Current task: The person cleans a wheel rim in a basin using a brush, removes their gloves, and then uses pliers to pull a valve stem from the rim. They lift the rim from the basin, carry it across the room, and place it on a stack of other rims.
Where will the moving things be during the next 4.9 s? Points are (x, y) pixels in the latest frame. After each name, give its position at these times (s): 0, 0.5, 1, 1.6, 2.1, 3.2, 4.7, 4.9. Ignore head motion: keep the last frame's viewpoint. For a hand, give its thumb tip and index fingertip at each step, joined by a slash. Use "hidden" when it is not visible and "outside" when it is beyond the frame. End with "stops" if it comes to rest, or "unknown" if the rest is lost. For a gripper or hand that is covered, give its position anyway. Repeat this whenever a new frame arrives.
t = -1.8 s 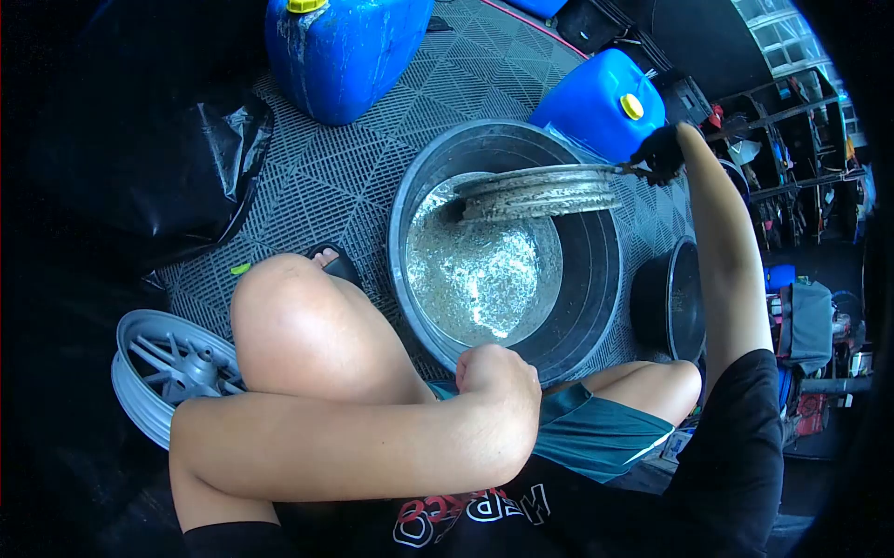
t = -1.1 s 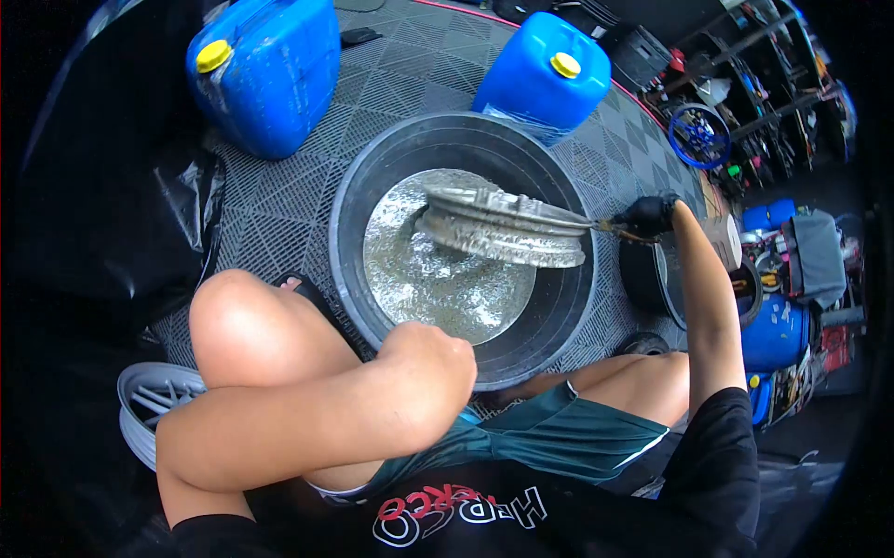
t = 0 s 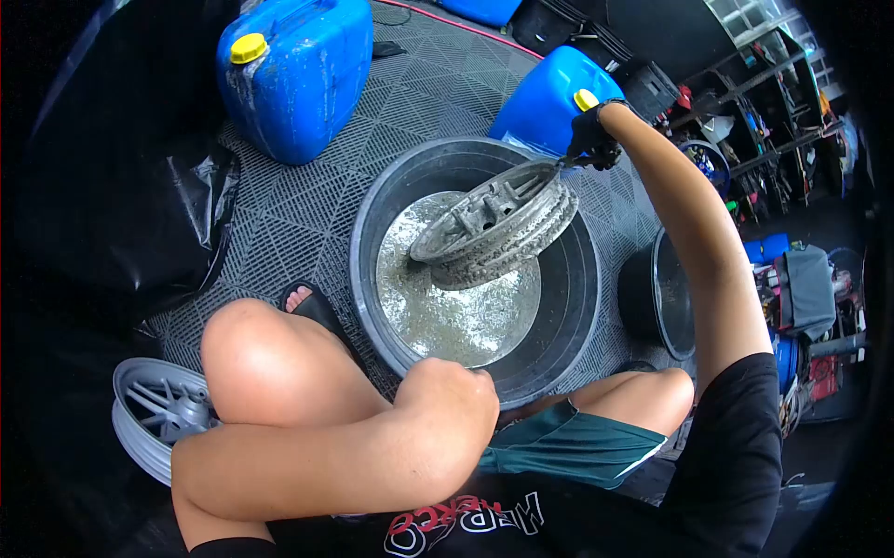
dirty silver wheel rim: (496, 223) (472, 210) (476, 206) (473, 206) (470, 206) stops
pliers with orange handles: (574, 160) (528, 125) (532, 125) (534, 124) (537, 125) (583, 198) (570, 266) (599, 270)
left hand: (432, 446)/(450, 412) (454, 446)/(460, 422) (445, 455)/(456, 421) (442, 450)/(456, 412) (446, 432)/(458, 404) (442, 431)/(459, 391) (559, 312)/(536, 281) (574, 317)/(567, 314)
right hand: (583, 164)/(575, 160) (522, 108)/(521, 105) (518, 100)/(522, 96) (519, 99)/(528, 97) (523, 104)/(536, 103) (594, 184)/(592, 205) (607, 294)/(588, 300) (609, 296)/(591, 297)

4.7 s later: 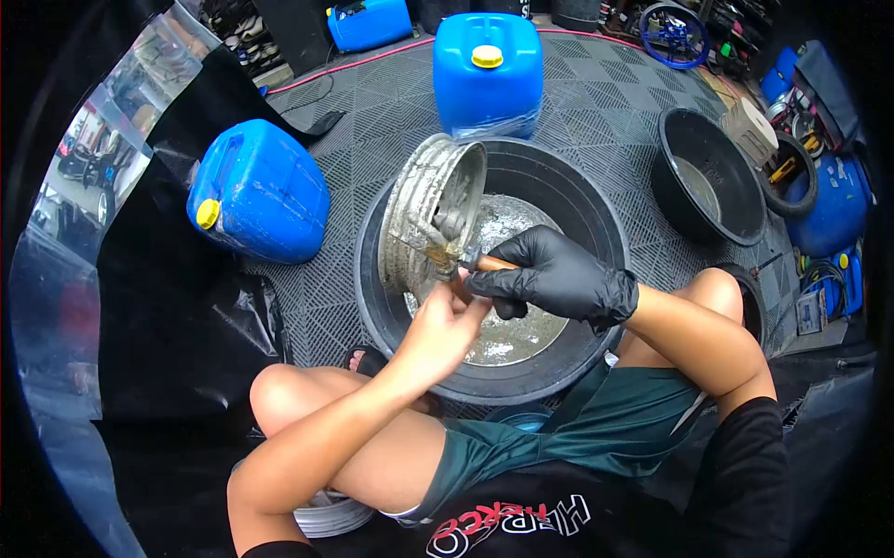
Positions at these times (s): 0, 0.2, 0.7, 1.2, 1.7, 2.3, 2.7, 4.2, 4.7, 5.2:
dirty silver wheel rim: (433, 213) (433, 213) (433, 213) (433, 213) (433, 213) (438, 217) (468, 217) (477, 224) (478, 212) (504, 225)
pliers with orange handles: (458, 258) (469, 253) (470, 241) (460, 228) (455, 218) (456, 201) (515, 202) (532, 231) (517, 202) (561, 208)
left hand: (483, 302)/(462, 279) (500, 300)/(504, 296) (485, 400)/(479, 380) (469, 415)/(479, 391) (467, 414)/(479, 387) (463, 410)/(473, 389) (442, 413)/(444, 391) (393, 190)/(392, 220) (267, 390)/(278, 401) (202, 447)/(192, 459)
right hand: (477, 277)/(482, 284) (487, 274)/(488, 278) (484, 253)/(482, 267) (467, 233)/(482, 243) (455, 232)/(464, 237) (476, 224)/(485, 217) (526, 209)/(545, 227) (532, 232)/(555, 240) (512, 217)/(536, 227) (564, 214)/(580, 225)

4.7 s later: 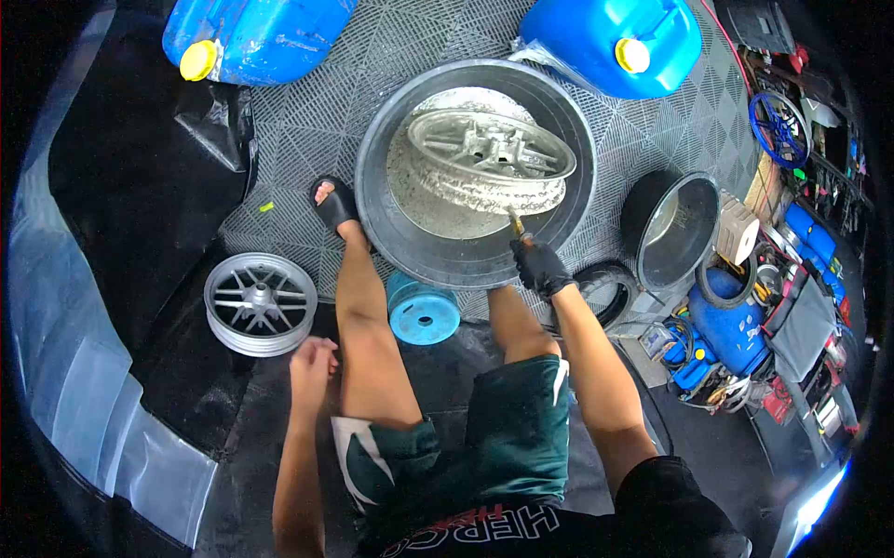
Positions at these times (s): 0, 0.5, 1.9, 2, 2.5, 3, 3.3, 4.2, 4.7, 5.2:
dirty silver wheel rim: (492, 160) (503, 210) (669, 286) (665, 285) (699, 322) (730, 298) (741, 276) (766, 261) (795, 251) (815, 230)
pliers with orange handles: (520, 229) (535, 280) (672, 354) (666, 349) (697, 372) (736, 341) (751, 306) (785, 280) (814, 267) (829, 244)
left hand: (326, 345)/(334, 350) (362, 432)/(351, 434) (379, 444)/(370, 445) (380, 471)/(374, 467) (483, 472)/(469, 467) (689, 266)/(669, 279) unknown
right hand: (508, 244)/(516, 257) (532, 286)/(532, 304) (676, 347)/(670, 352) (670, 342)/(663, 349) (701, 363)/(698, 370) (738, 329)/(740, 333) (751, 302)/(755, 302) (783, 278)/(787, 278) (812, 264)/(816, 268) (828, 242)/(830, 244)

